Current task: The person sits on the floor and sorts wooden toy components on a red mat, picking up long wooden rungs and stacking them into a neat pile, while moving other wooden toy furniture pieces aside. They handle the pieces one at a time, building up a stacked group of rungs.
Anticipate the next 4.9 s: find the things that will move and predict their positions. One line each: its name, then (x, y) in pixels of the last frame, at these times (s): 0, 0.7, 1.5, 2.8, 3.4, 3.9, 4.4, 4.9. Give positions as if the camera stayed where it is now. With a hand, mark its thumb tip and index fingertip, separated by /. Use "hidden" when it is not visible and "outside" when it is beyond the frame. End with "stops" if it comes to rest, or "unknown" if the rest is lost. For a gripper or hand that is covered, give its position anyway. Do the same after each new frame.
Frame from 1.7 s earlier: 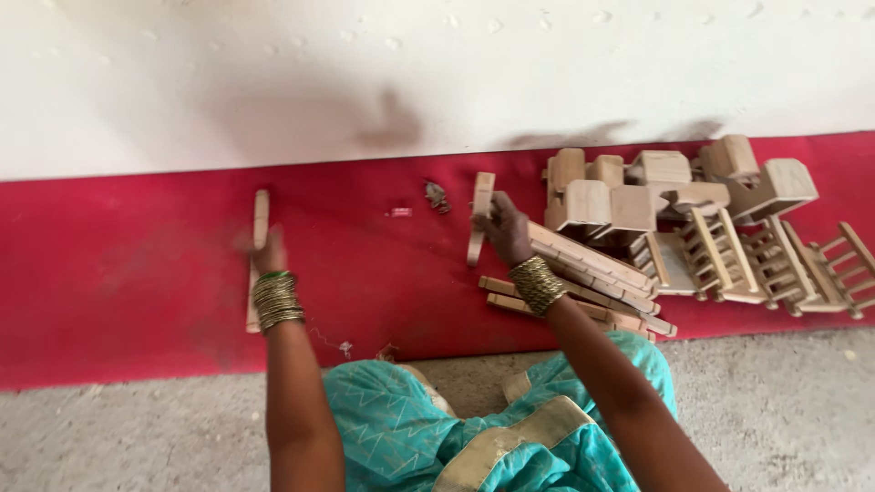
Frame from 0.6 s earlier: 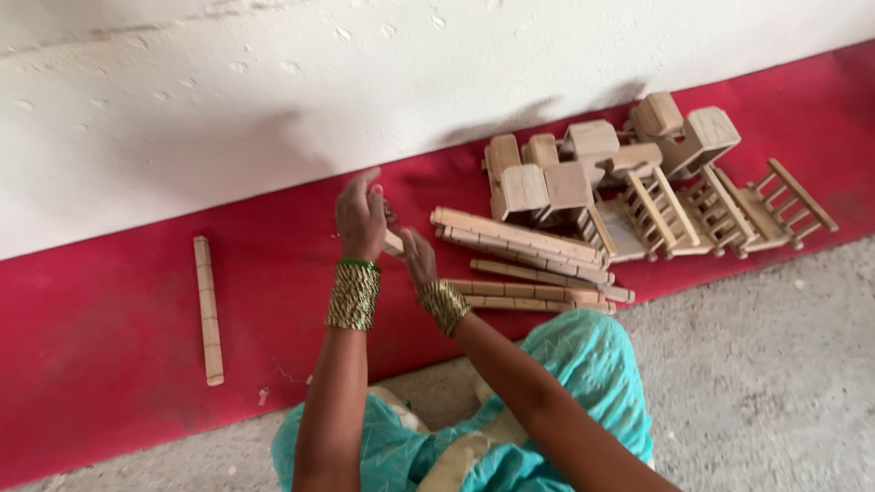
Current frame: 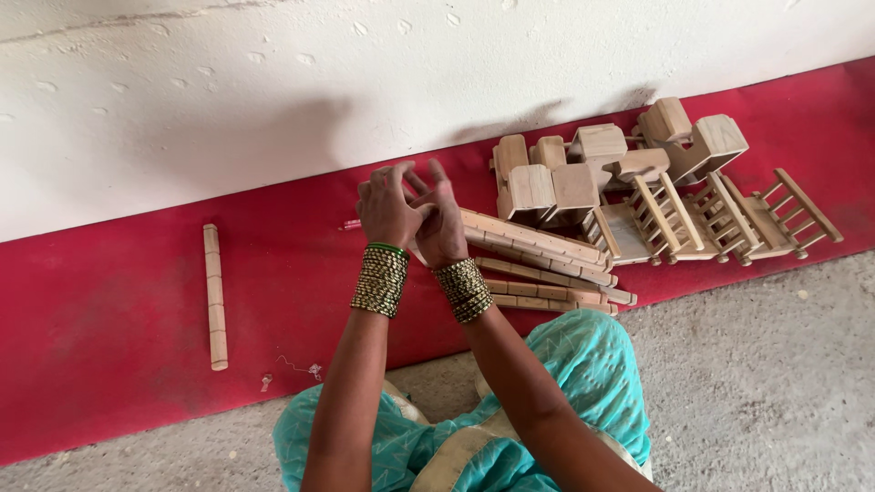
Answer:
grooved wooden rung: (413, 249) (396, 233) (399, 238) (225, 276) (221, 293) (230, 289) stops
grooved wooden rung: (529, 290) (529, 290) (529, 290) (529, 290) (529, 290) (529, 290) (524, 287) (474, 248)
left hand: (431, 209)/(407, 171) (389, 185)/(373, 162) (396, 191)/(407, 194) (206, 323)/(247, 327) (227, 324)/(206, 336) (236, 306)/(183, 305) (387, 255)/(371, 241) (425, 197)/(429, 192)
right hand: (446, 184)/(432, 163) (403, 209)/(386, 198) (389, 220)/(397, 195) (513, 188)/(486, 198) (574, 198)/(555, 209) (513, 212)/(522, 219) (456, 275)/(468, 276) (440, 234)/(442, 219)

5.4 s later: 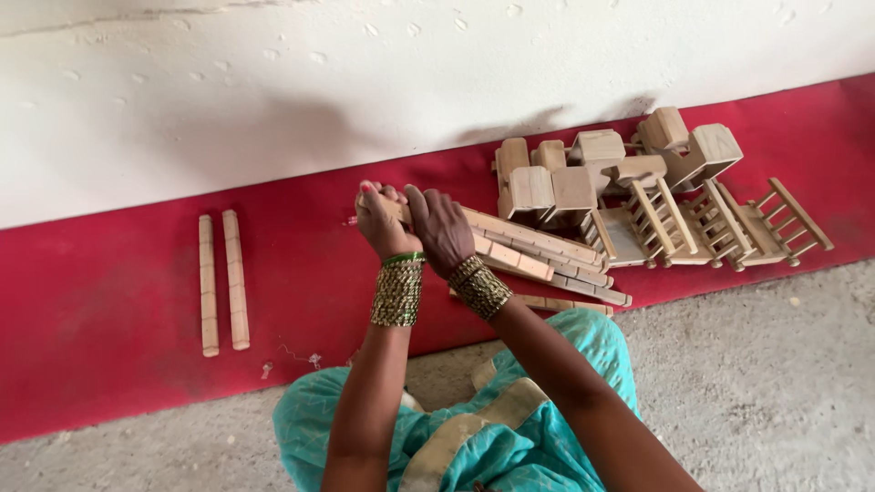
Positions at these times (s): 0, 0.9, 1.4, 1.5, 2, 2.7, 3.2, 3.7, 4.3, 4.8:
grooved wooden rung: (458, 236) (396, 231) (413, 242) (394, 234) (382, 191) (209, 286) (222, 292) stops
grooved wooden rung: (533, 302) (533, 302) (533, 302) (533, 302) (533, 302) (533, 302) (539, 304) (504, 275) (484, 260) (479, 256)
left hand: (360, 180)/(376, 187) (310, 149)/(310, 151) (330, 159)/(371, 159) (292, 148)/(334, 147) (379, 188)/(389, 180) (219, 306)/(197, 301) (280, 256)/(253, 243) (440, 238)/(432, 221) (463, 219)/(462, 209) (461, 205)/(461, 194)
right hand: (404, 224)/(411, 194) (441, 272)/(444, 267) (396, 261)/(412, 245) (407, 277)/(428, 261) (422, 253)/(418, 252) (483, 255)/(484, 253) (464, 281)/(472, 283) (442, 252)/(461, 246) (493, 232)/(487, 224) (457, 238)/(467, 226)

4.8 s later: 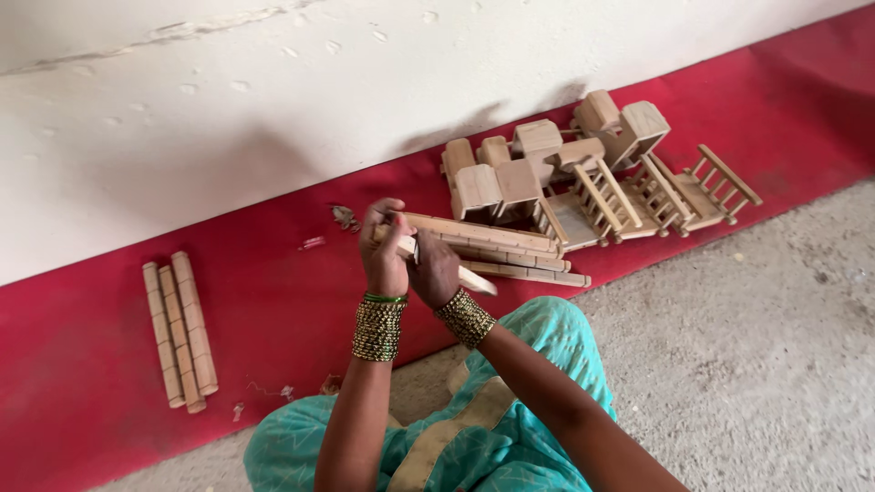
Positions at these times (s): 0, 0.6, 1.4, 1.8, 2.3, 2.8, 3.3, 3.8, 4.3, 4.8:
grooved wooden rung: (194, 323) (194, 323) (194, 323) (194, 323) (194, 323) (194, 323) (194, 323) (182, 323) (171, 325) (171, 316)
grooved wooden rung: (180, 339) (180, 339) (180, 339) (180, 339) (180, 339) (180, 339) (180, 339) (180, 339) (180, 339) (171, 321)
grooved wooden rung: (435, 261) (381, 252) (275, 203) (293, 228) (268, 223) (174, 329) (188, 309) stops
left hand: (400, 217)/(398, 205) (263, 211)/(271, 193) (259, 213)/(277, 202) (276, 231)/(292, 203) (268, 221)/(261, 218) (197, 340)/(162, 345) (200, 310)/(168, 307) (210, 324)/(146, 332) (225, 350)/(141, 407) (231, 344)/(148, 370)
right hand: (408, 247)/(415, 235) (368, 269)/(371, 241) (363, 304)/(375, 283) (365, 323)/(371, 277) (387, 310)/(383, 293) (405, 269)/(406, 259) stops

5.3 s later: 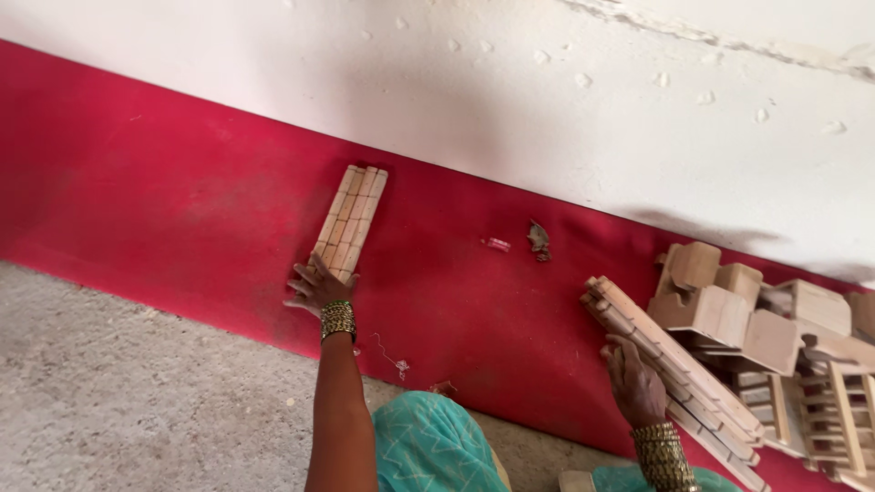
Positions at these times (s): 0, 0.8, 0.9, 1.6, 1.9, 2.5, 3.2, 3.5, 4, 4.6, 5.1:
grooved wooden rung: (677, 351) (673, 352) (673, 351) (524, 311) (531, 303) (533, 301) (537, 311) (555, 315) (568, 282) (546, 230) (615, 310)
left hand: (360, 274)/(305, 244) (533, 314)/(507, 270) (539, 325)/(517, 282) (502, 265)/(499, 247) (521, 270)/(522, 256) (526, 263)/(527, 252) (526, 271)/(534, 265) (571, 277)/(562, 271) (603, 249)/(596, 252) (566, 230)/(580, 233) (644, 333)/(619, 343)
right hand: (607, 353)/(612, 339) (642, 329)/(666, 330) (661, 315)/(666, 323) (593, 313)/(582, 305) (573, 290)/(553, 282) (574, 289)/(577, 285) (540, 317)/(548, 290) (546, 308)/(560, 301) (578, 302)/(582, 298) (586, 339)/(608, 343) (781, 340)/(746, 314)

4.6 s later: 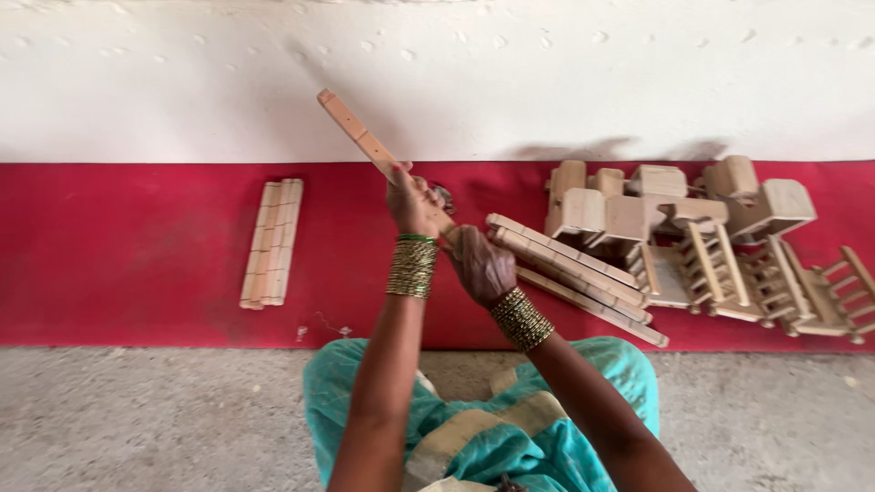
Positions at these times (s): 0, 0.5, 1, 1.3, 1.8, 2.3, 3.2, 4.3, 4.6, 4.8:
grooved wooden rung: (394, 171) (465, 217) (521, 261) (517, 228) (485, 183) (302, 230) (298, 241) stops
grooved wooden rung: (565, 250) (565, 250) (565, 250) (565, 250) (565, 250) (565, 250) (560, 250) (482, 236) (498, 241) (495, 240)
left hand: (395, 162)/(414, 164) (474, 221)/(474, 240) (508, 248)/(502, 293) (523, 240)/(512, 243) (450, 243)/(435, 231) (301, 253)/(289, 253) (339, 235)/(319, 210) (441, 159)/(448, 164) (465, 169)/(466, 169) (443, 170)/(443, 171)
right hand: (446, 244)/(466, 242) (542, 187)/(529, 181) (595, 154)/(581, 178) (578, 144)/(554, 158) (580, 128)/(557, 150) (527, 204)/(518, 217) (510, 232)/(528, 224) (536, 198)/(533, 199) (485, 210)/(487, 200) (495, 243)/(498, 211)

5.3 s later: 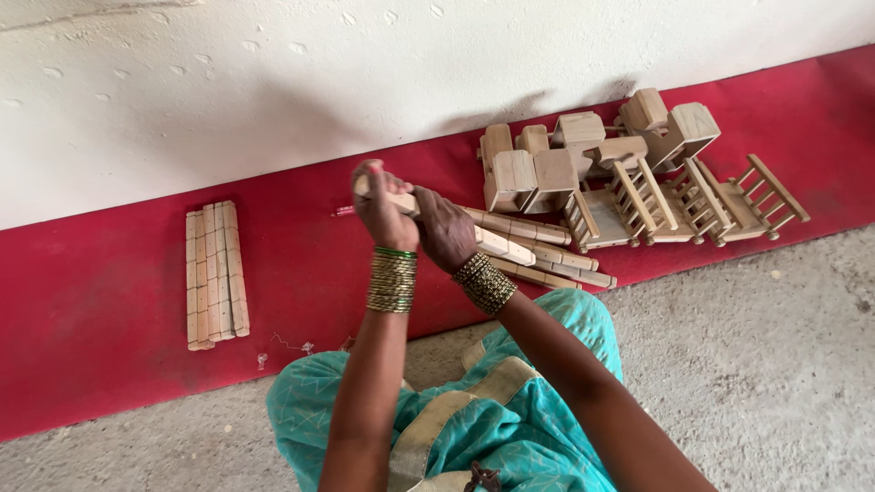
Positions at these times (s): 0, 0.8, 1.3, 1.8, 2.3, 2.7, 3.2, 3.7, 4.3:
grooved wooden rung: (446, 223) (393, 214) (378, 228) (385, 235) (390, 229) (400, 222) (357, 224) (296, 219) (429, 220)
left hand: (373, 167)/(379, 165) (263, 214)/(278, 204) (260, 220)/(273, 216) (295, 213)/(311, 215) (295, 209)/(317, 219) (301, 194)/(322, 206) (218, 197)/(240, 200) (265, 205)/(289, 205) (415, 215)/(443, 230)
right hand: (411, 210)/(416, 186) (439, 199)/(442, 170) (523, 276)/(529, 263) (472, 209)/(474, 213) (374, 243)/(376, 219) (360, 221)/(360, 204) (412, 221)/(419, 218) (398, 245)/(400, 224) (399, 109)/(397, 112)

